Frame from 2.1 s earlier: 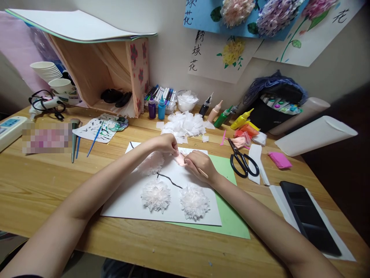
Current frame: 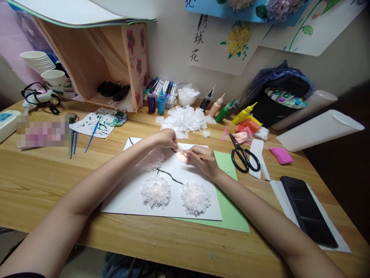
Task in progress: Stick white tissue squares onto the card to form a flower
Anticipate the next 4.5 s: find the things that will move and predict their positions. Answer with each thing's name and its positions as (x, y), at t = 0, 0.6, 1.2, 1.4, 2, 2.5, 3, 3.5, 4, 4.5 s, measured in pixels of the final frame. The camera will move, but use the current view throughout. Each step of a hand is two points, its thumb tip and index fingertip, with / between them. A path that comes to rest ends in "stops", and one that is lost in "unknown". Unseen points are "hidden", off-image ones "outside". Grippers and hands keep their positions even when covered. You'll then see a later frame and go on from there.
peach sculpting stick: (201, 155) (201, 154) (200, 153) (201, 154) (202, 155) (201, 154) (199, 152) (224, 139) (213, 138) (208, 141)
left hand: (176, 149)/(175, 150) (176, 150)/(175, 149) (178, 150)/(175, 150) (178, 151)/(175, 150) (177, 151)/(175, 151) (178, 151)/(175, 151) (180, 152)/(175, 151) (182, 143)/(174, 150) (185, 141)/(174, 149) (175, 131)/(174, 129)
right hand: (187, 151)/(188, 161) (189, 148)/(188, 159) (188, 147)/(187, 159) (188, 148)/(187, 160) (190, 149)/(190, 161) (191, 146)/(189, 161) (189, 145)/(190, 161) (216, 130)/(212, 138) (206, 135)/(208, 134) (202, 137)/(202, 135)

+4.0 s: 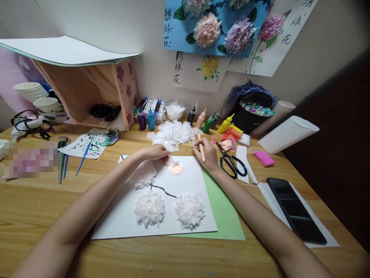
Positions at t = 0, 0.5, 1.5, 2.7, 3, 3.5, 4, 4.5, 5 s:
peach sculpting stick: (201, 149) (197, 152) (199, 169) (192, 177) (186, 177) (189, 165) (189, 169) (190, 168) (189, 165)
white tissue square: hidden (166, 144) (168, 167) (172, 167) (173, 165) (174, 163) stops
left hand: (175, 154)/(166, 163) (166, 146)/(165, 143) (164, 164)/(162, 165) (166, 163)/(167, 164) (166, 162)/(166, 164) (167, 164)/(167, 165) stops
right hand: (194, 147)/(196, 146) (191, 149)/(191, 148) (198, 163)/(185, 171) (185, 173)/(180, 178) (179, 174)/(178, 179) (180, 161)/(177, 171) (177, 166)/(176, 174) (178, 164)/(176, 171) (178, 161)/(178, 171)

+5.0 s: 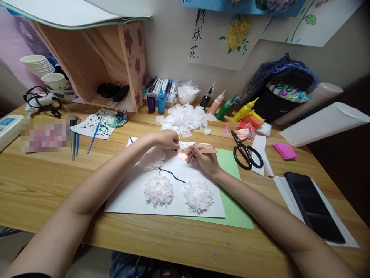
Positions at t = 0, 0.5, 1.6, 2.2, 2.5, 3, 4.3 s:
peach sculpting stick: (201, 151) (201, 152) (210, 153) (212, 148) (212, 149) (211, 150) (207, 155)
left hand: (178, 148)/(175, 150) (178, 148)/(175, 150) (177, 138)/(175, 144) (172, 137)/(171, 137) (173, 138)/(172, 138) (172, 138)/(172, 137) (174, 147)/(176, 142)
right hand: (189, 146)/(187, 156) (188, 148)/(186, 158) (201, 142)/(194, 157) (210, 137)/(199, 152) (210, 138)/(199, 153) (210, 139)/(198, 154) (202, 146)/(195, 161)

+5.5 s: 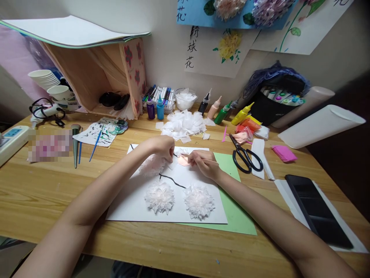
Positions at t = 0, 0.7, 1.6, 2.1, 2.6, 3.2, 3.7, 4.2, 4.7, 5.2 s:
peach sculpting stick: (201, 159) (210, 159) (218, 151) (210, 152) (206, 152) (209, 153) (206, 154) (208, 152) (205, 150) (199, 142)
white tissue square: (172, 163) (173, 163) (191, 155) (192, 154) (188, 152) (187, 152) (187, 152) (187, 152) (187, 152) hidden
left hand: (171, 162)/(171, 160) (170, 159)/(171, 159) (188, 151)/(190, 150) (190, 147)/(189, 146) (172, 147)/(173, 146) stops
right hand: (194, 153)/(192, 166) (205, 151)/(197, 164) (223, 139)/(210, 160) (206, 144)/(199, 160) (202, 144)/(199, 161) (205, 144)/(199, 160) (202, 146)/(200, 162) (206, 141)/(204, 160) (199, 142)/(202, 160) (190, 140)/(193, 138)

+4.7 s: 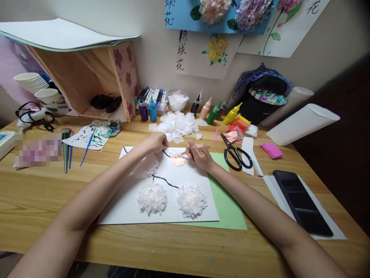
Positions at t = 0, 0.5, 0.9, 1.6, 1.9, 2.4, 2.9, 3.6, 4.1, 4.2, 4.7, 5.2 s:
peach sculpting stick: (197, 151) (191, 142) (201, 145) (196, 161) (195, 164) (190, 161) (196, 162) (191, 153) (191, 152) (193, 153) stops
white tissue square: hidden (183, 139) (185, 142) (179, 159) (170, 163) (171, 162) (174, 158) (173, 154) stops
left hand: (164, 148)/(167, 148) (165, 148)/(167, 148) (165, 148)/(166, 148) (173, 160)/(173, 160) (165, 163)/(164, 164) (167, 159)/(170, 160) (168, 154)/(169, 155) (167, 153)/(168, 155) (169, 157)/(168, 156) (169, 156)/(168, 155) stops
right hand: (190, 142)/(194, 160) (183, 141)/(185, 138) (189, 142)/(195, 141) (183, 162)/(189, 161) (189, 159)/(187, 171) (184, 158)/(182, 167) (190, 157)/(188, 168) (179, 149)/(180, 162) (185, 145)/(180, 160) (186, 147)/(181, 162) (181, 148)/(180, 162) (184, 147)/(181, 162)

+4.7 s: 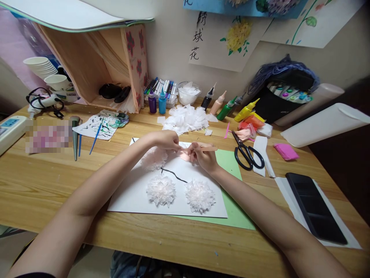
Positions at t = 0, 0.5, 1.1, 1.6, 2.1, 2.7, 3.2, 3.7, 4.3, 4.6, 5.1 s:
peach sculpting stick: (201, 149) (203, 150) (201, 146) (201, 147) (200, 145) (200, 147) (202, 146) (196, 145) (209, 135) (196, 131) (219, 144)
white tissue square: hidden hidden hidden hidden hidden hidden hidden hidden (192, 126) (189, 127) (197, 139)
left hand: (181, 150)/(175, 152) (180, 148)/(176, 150) (179, 151)/(176, 151) (179, 150)/(176, 151) (180, 150)/(176, 151) (180, 147)/(175, 150) (181, 148)/(175, 151) (181, 148)/(175, 151) (183, 140)/(175, 148) (182, 141)/(175, 147) (185, 138)/(177, 145)
right hand: (192, 143)/(189, 156) (195, 141)/(190, 157) (199, 135)/(191, 153) (197, 138)/(191, 157) (196, 134)/(191, 153) (195, 137)/(190, 155) (197, 135)/(192, 155) (188, 134)/(191, 154) (200, 130)/(201, 131) (191, 129)/(190, 130) (203, 140)/(209, 138)

